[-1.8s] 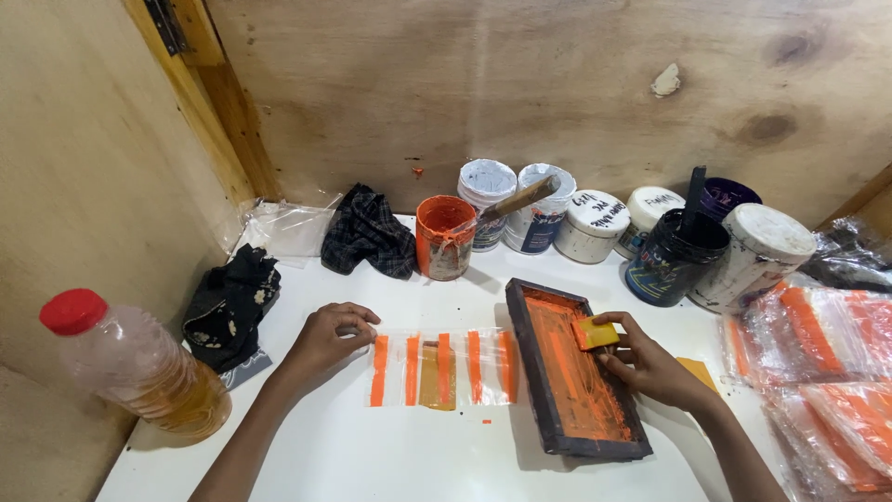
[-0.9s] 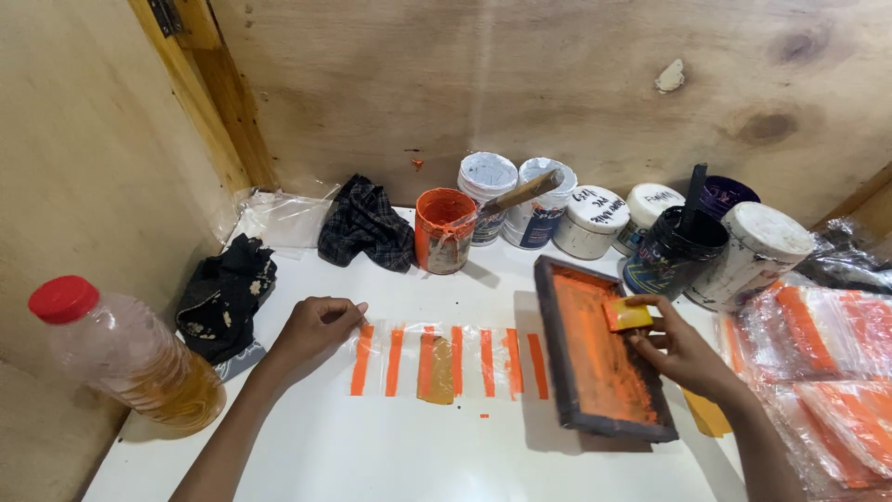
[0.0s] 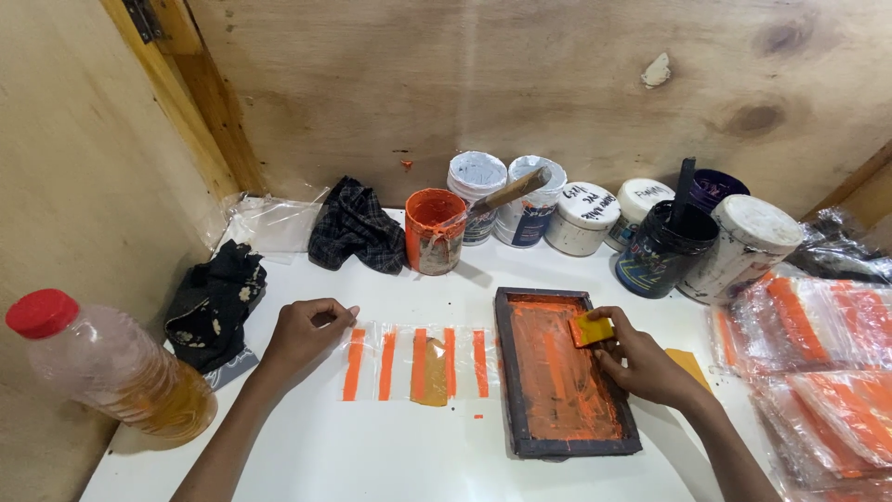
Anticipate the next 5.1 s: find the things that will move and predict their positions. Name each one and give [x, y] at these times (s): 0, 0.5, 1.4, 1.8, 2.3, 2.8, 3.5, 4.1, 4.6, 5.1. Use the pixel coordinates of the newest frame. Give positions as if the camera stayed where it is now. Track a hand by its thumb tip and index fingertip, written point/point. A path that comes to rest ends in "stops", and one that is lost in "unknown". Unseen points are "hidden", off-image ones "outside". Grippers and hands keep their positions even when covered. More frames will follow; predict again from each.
small yellow squeegee: [591, 329] [590, 329] [588, 325] [560, 310] [549, 326] [550, 363] [559, 408] [572, 402] [567, 395] [551, 343]
left hand: [350, 318]/[353, 329] [408, 342]/[407, 329] [499, 488]/[524, 443] stops
right hand: [604, 355]/[593, 320] [598, 356]/[588, 324] [602, 323]/[606, 300] [575, 314]/[567, 295] [563, 333]/[554, 321] [569, 374]/[558, 358] [586, 414]/[571, 402] [582, 390]/[568, 387] [566, 396]/[564, 374] [550, 340]/[556, 333]

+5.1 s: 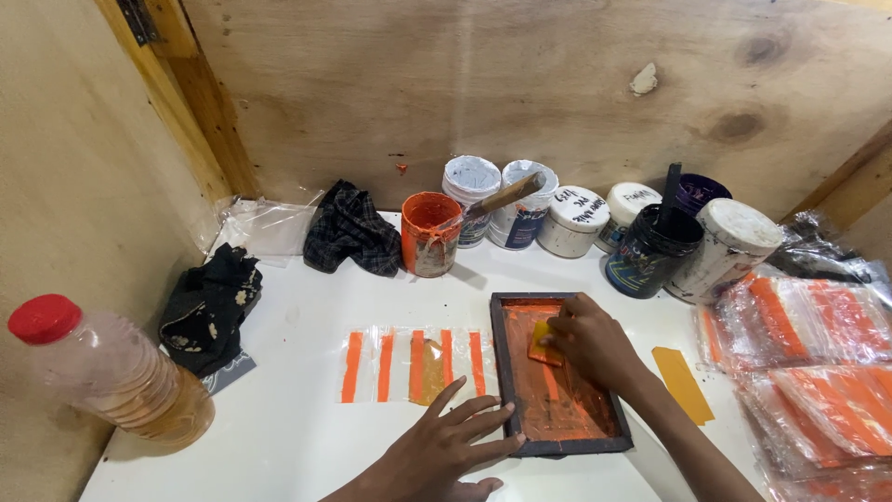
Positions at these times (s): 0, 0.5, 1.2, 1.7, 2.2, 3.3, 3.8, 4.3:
dark screen-printing frame with orange ink: [557, 374] [559, 373] [564, 371] [562, 371] [562, 371] [569, 366] [572, 366] [599, 350]
small yellow squeegee: [545, 343] [555, 321] [584, 328] [586, 331] [587, 330] [590, 328] [591, 328] [607, 321]
left hand: [499, 484]/[520, 446] [499, 484]/[521, 442] [341, 324]/[348, 336] [346, 340]/[348, 346] [342, 340]/[345, 346] [344, 342]/[346, 347] [343, 342]/[347, 348] [342, 336]/[339, 348]
right hand: [544, 340]/[550, 333] [557, 315]/[561, 309] [597, 314]/[596, 317] [590, 357]/[586, 331] [595, 358]/[585, 329] [596, 358]/[590, 333] [597, 358]/[590, 331] [616, 348]/[606, 318]

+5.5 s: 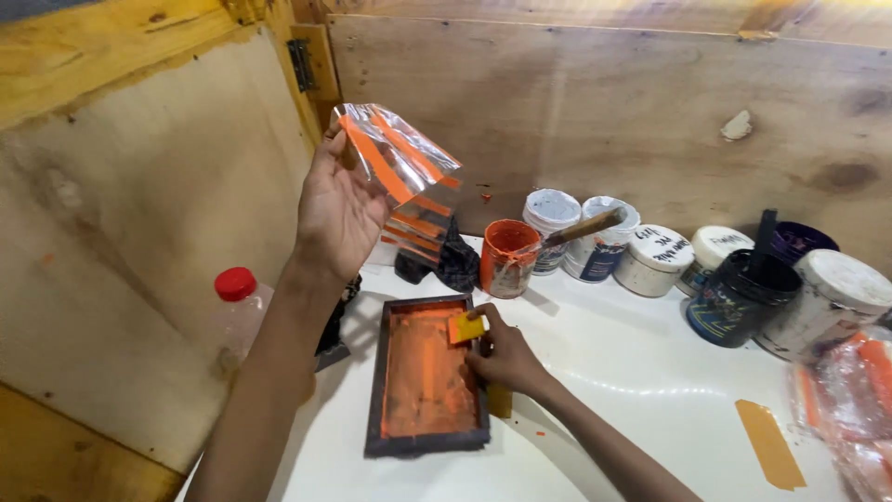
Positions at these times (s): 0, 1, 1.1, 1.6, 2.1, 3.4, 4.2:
dark screen-printing frame with orange ink: [428, 375] [406, 352] stops
small yellow squeegee: [466, 326] hidden hidden [448, 317] stops
clear plastic sheet with orange stripes: [411, 174] [522, 273] [520, 293] [556, 433] [560, 479] [786, 477] outside
left hand: [338, 136]/[346, 130] [473, 237]/[487, 224] [467, 263]/[478, 257] [445, 421]/[458, 397] outside outside/[614, 425] outside/[882, 410]
right hand: [473, 357]/[472, 320] [494, 399]/[473, 329] [546, 386]/[512, 327] [690, 412]/[622, 398] [690, 427]/[641, 422] outside outside

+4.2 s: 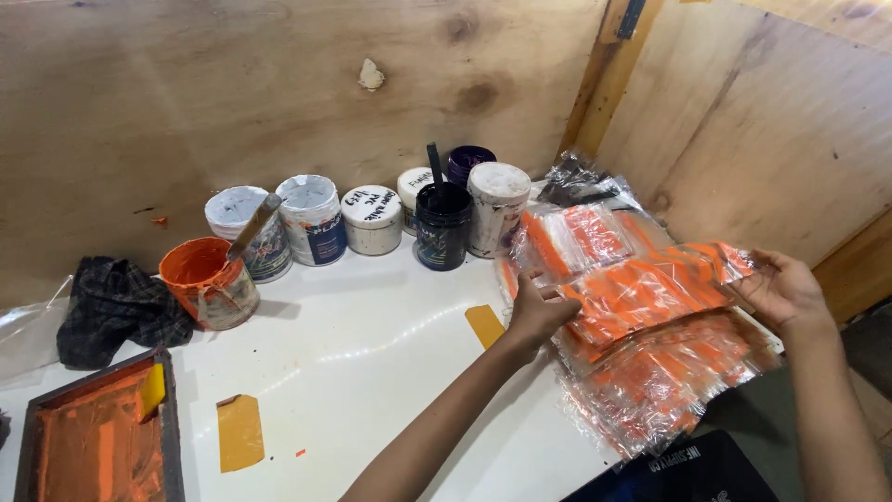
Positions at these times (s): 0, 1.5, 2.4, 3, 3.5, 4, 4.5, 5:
dark plaid cloth: [118, 310] [118, 310] [118, 310] [118, 310] [113, 301] [250, 362] [373, 379] [304, 313]
plain clear plastic sheets: [28, 335] [28, 335] [28, 335] outside outside stops
left hand: [578, 305]/[543, 272] [562, 316]/[532, 271] [84, 335]/[91, 324] [56, 345]/[35, 336] [75, 308]/[86, 302] [253, 376]/[244, 364] [308, 463]/[320, 415] [206, 448]/[214, 418]
right hand: [755, 252]/[749, 248] [776, 257]/[758, 264] [558, 285]/[545, 276] [473, 325]/[453, 317] [442, 356]/[421, 331] [339, 395]/[335, 343] [386, 385]/[375, 361] [311, 352]/[312, 340]

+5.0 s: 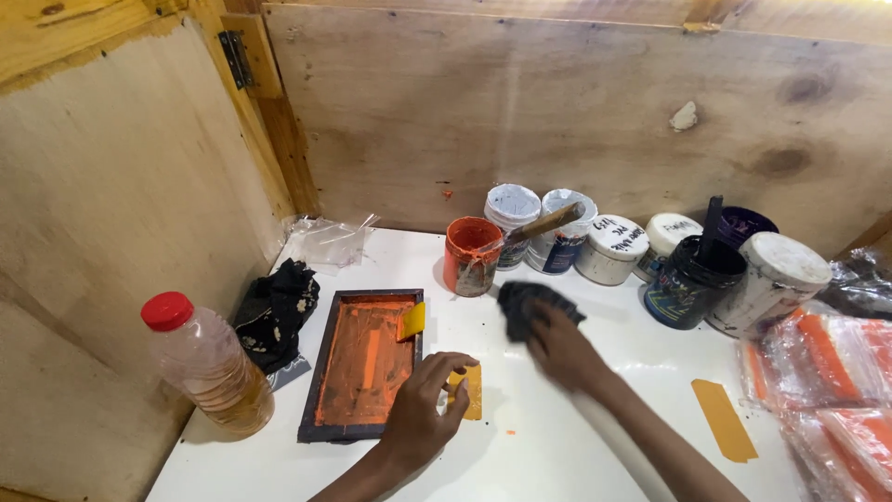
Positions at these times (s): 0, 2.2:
dark plaid cloth: [534, 308] [456, 334]
right hand: [527, 344]/[526, 334] [466, 349]/[447, 325]

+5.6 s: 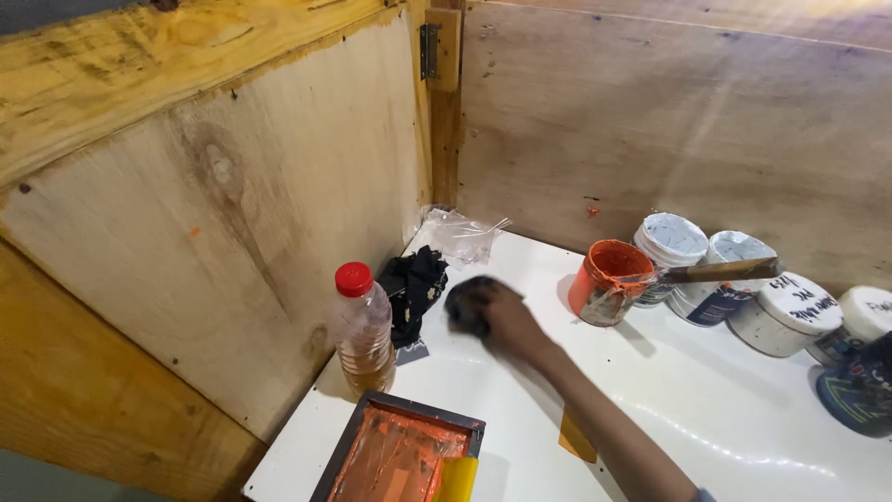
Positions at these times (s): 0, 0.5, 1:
dark plaid cloth: [474, 305] [506, 282] [509, 299]
right hand: [453, 324]/[454, 307] [505, 293]/[497, 285] [504, 312]/[509, 299]

